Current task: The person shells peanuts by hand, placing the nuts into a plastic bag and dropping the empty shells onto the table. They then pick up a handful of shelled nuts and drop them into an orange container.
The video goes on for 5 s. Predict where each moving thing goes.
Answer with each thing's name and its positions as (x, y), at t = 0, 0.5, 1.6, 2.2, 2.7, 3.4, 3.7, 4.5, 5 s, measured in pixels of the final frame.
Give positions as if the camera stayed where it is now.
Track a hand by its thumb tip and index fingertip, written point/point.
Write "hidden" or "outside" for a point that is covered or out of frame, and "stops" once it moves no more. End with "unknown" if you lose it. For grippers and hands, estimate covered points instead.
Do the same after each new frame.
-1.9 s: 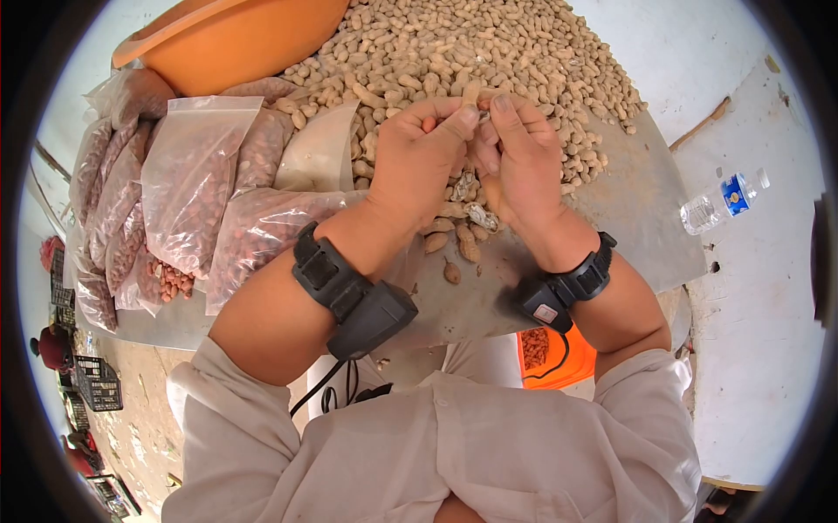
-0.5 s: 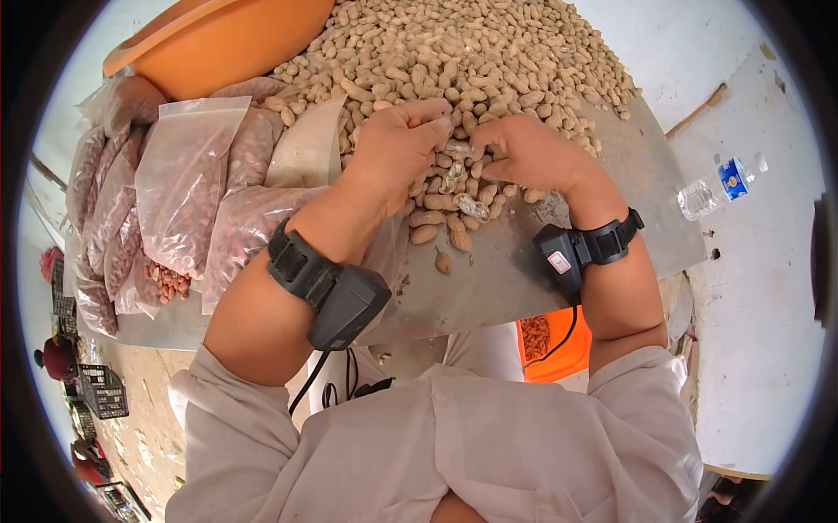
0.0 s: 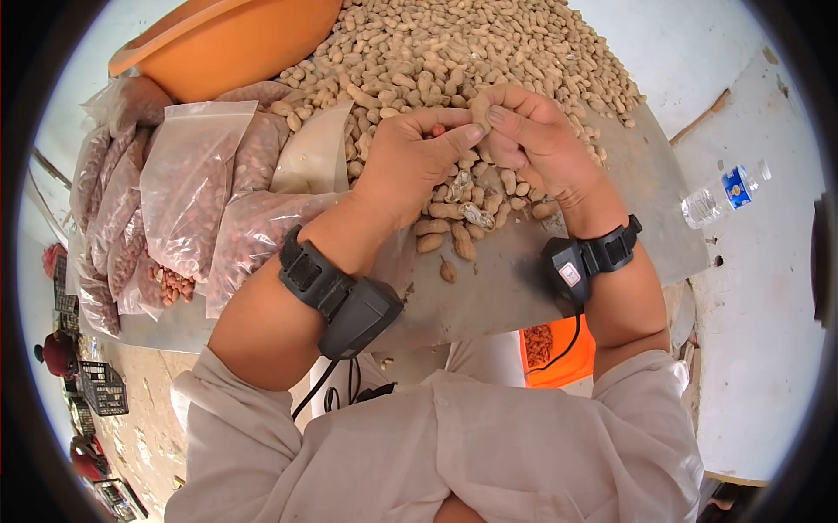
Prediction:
handful of red peanut kernels: (439, 131) (447, 142) (434, 126) hidden hidden (413, 114) stops
peanut pod: hidden hidden hidden hidden (474, 114) (449, 100) (449, 106) stops
left hand: (476, 131)/(476, 125) (480, 148)/(474, 140) (470, 126)/(476, 120) (459, 117)/(470, 110) (451, 103)/(463, 116) (450, 104)/(453, 102) (452, 110)/(455, 109) (448, 105)/(449, 104) (448, 105)/(447, 110)
right hand: (493, 114)/(479, 113) (481, 125)/(478, 125) (508, 120)/(476, 95) (493, 137)/(490, 121) (490, 121)/(469, 106) (463, 122)/(451, 121) (457, 130)/(455, 122) (462, 123)/(462, 116) (471, 115)/(467, 128)

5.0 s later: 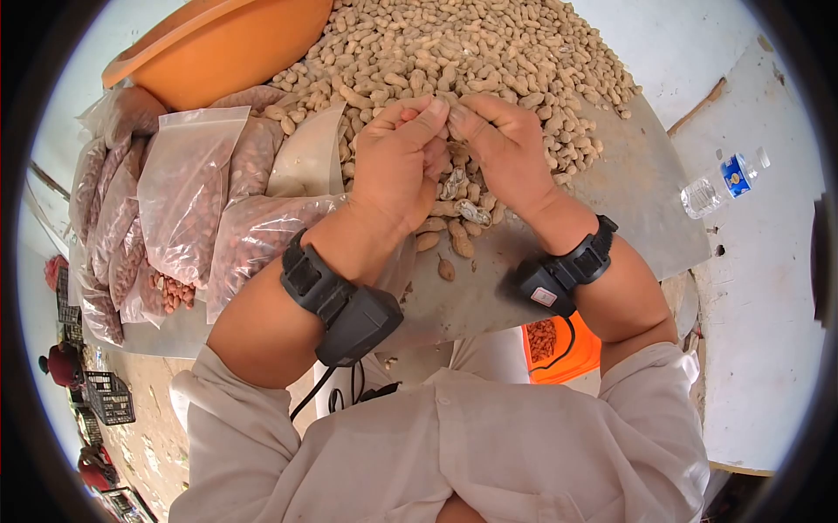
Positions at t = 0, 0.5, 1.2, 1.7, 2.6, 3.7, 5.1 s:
handful of red peanut kernels: (409, 115) (422, 125) (451, 145) (407, 117) (416, 143) (402, 136) (435, 128)
peanut pod: (445, 103) (461, 117) (482, 100) (462, 99) hidden hidden hidden
left hand: (438, 102)/(438, 108) (452, 108)/(460, 107) (462, 134)/(489, 109) (442, 104)/(448, 89) (394, 91)/(444, 101) (368, 106)/(410, 93) (460, 130)/(464, 136)
right hand: (462, 111)/(459, 124) (477, 98)/(464, 114) (495, 93)/(476, 104) (473, 102)/(478, 120) (555, 177)/(546, 174) (557, 168)/(547, 159) (463, 113)/(454, 110)

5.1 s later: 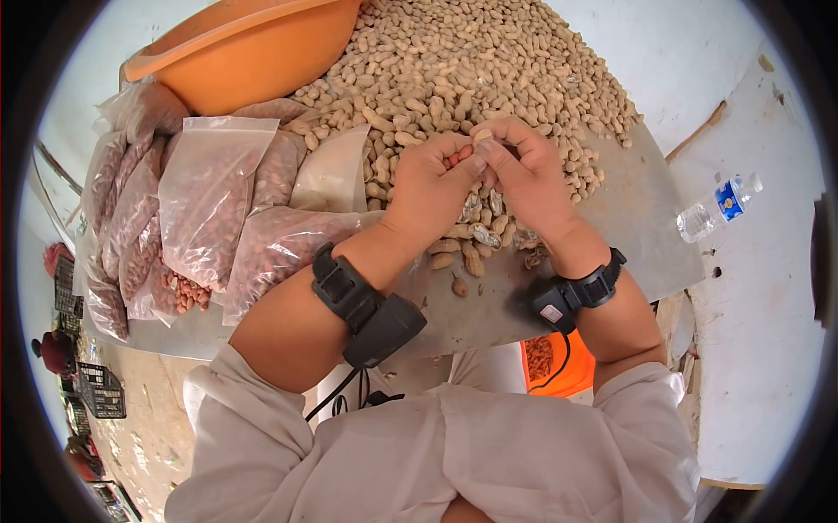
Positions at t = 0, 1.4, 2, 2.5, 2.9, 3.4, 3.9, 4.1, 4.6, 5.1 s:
handful of red peanut kernels: (457, 157) (462, 153) (484, 181) (509, 217) (531, 250) (558, 297) (522, 295) (515, 280) (505, 286) (506, 286)
peanut pod: (482, 136) (486, 139) (498, 160) hidden hidden hidden hidden hidden hidden hidden
left hand: (480, 160)/(482, 165) (489, 154)/(494, 155) (505, 187)/(495, 184) (490, 154)/(496, 162) (488, 132)/(493, 141) (573, 306)/(560, 290) (561, 259)/(568, 241) (524, 254)/(527, 228) (413, 326)/(395, 301) (402, 330)/(390, 310)
right hand: (483, 145)/(475, 141) (502, 144)/(489, 140) (503, 164)/(503, 166) (597, 233)/(603, 231) (609, 218)/(595, 217) (546, 256)/(528, 249) (539, 251)/(528, 259) (549, 251)/(520, 234) (538, 249)/(510, 243) (538, 248)/(507, 243)

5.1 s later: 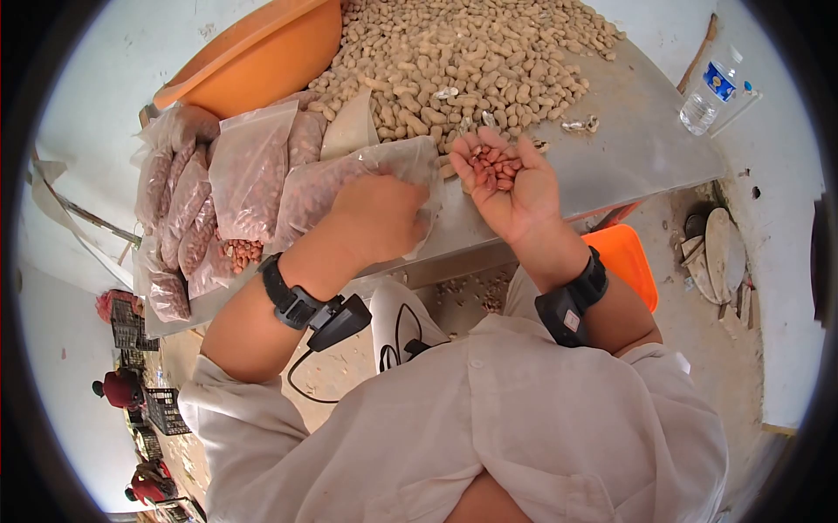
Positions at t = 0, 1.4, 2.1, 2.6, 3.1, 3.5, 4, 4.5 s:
clear plastic bag of peanut kernels: (327, 196) (367, 202) (322, 203) stops
handful of red peanut kernels: (495, 166) (392, 189) hidden hidden hidden hidden hidden hidden
handful of empty peanut shells: hidden hidden (550, 138) (574, 124) (520, 148) (470, 132) (496, 105) (685, 215)
left hand: (417, 224)/(405, 210) (369, 165)/(370, 146) (488, 69)/(485, 60) (457, 83)/(460, 72) (451, 82)/(456, 75) (446, 81)/(450, 74) stops
right hand: (521, 137)/(486, 131) (430, 92)/(410, 107) (553, 153)/(547, 129) (571, 150)/(572, 117) (520, 159)/(515, 135) (475, 149)/(462, 128) (492, 120)/(479, 99) (683, 224)/(675, 208)

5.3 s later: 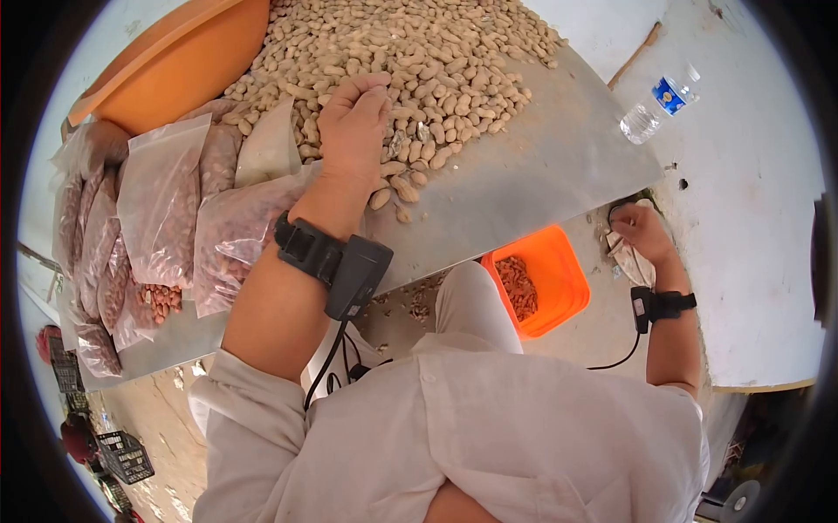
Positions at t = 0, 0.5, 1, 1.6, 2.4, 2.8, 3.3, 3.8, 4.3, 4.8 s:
peanut pod: hidden hidden hidden (386, 63) (381, 77) (381, 80) (379, 68) (366, 79) (387, 73) hidden
left hand: (382, 90)/(387, 81) (346, 77)/(354, 69) (381, 79)/(388, 73) (380, 69)/(384, 62) (376, 74)/(380, 78) (374, 76)/(379, 83) (372, 71)/(381, 77) (354, 81)/(367, 78) (371, 82)/(386, 77) (339, 78)/(352, 68)
right hand: (616, 228)/(616, 222) (437, 146)/(430, 129) (435, 107)/(422, 101) (395, 68)/(396, 61) (387, 82)/(387, 88) (386, 86)/(387, 93) (389, 70)/(387, 84) (379, 81)/(373, 79) (383, 84)/(373, 78) (406, 109)/(406, 102)

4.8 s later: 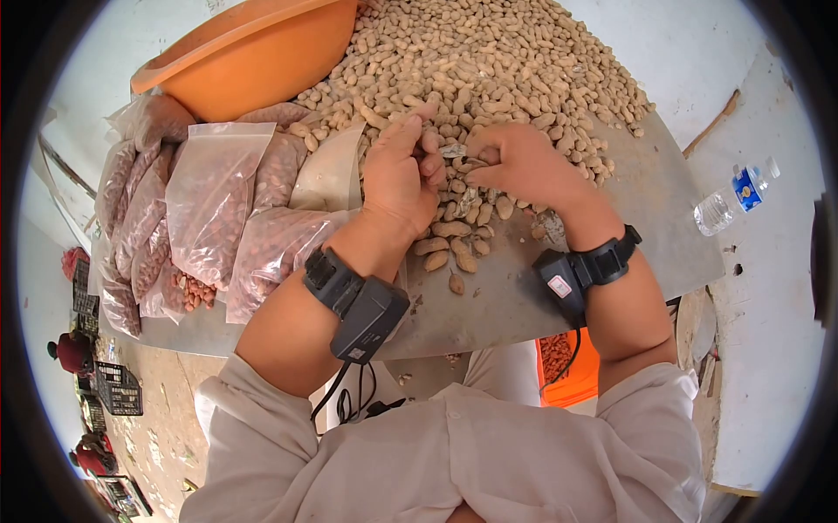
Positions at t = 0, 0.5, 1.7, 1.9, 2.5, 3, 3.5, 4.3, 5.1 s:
handful of empty peanut shells: hidden (488, 120) (464, 203) (484, 184) (487, 189) (493, 191) (517, 177) (496, 185) hidden
right hand: (482, 167)/(483, 159) (501, 108)/(494, 107) (486, 202)/(459, 196) (497, 185)/(485, 175) (513, 189)/(482, 173) (513, 189)/(485, 175) (526, 191)/(510, 177) (515, 190)/(492, 176) (645, 360)/(645, 350)

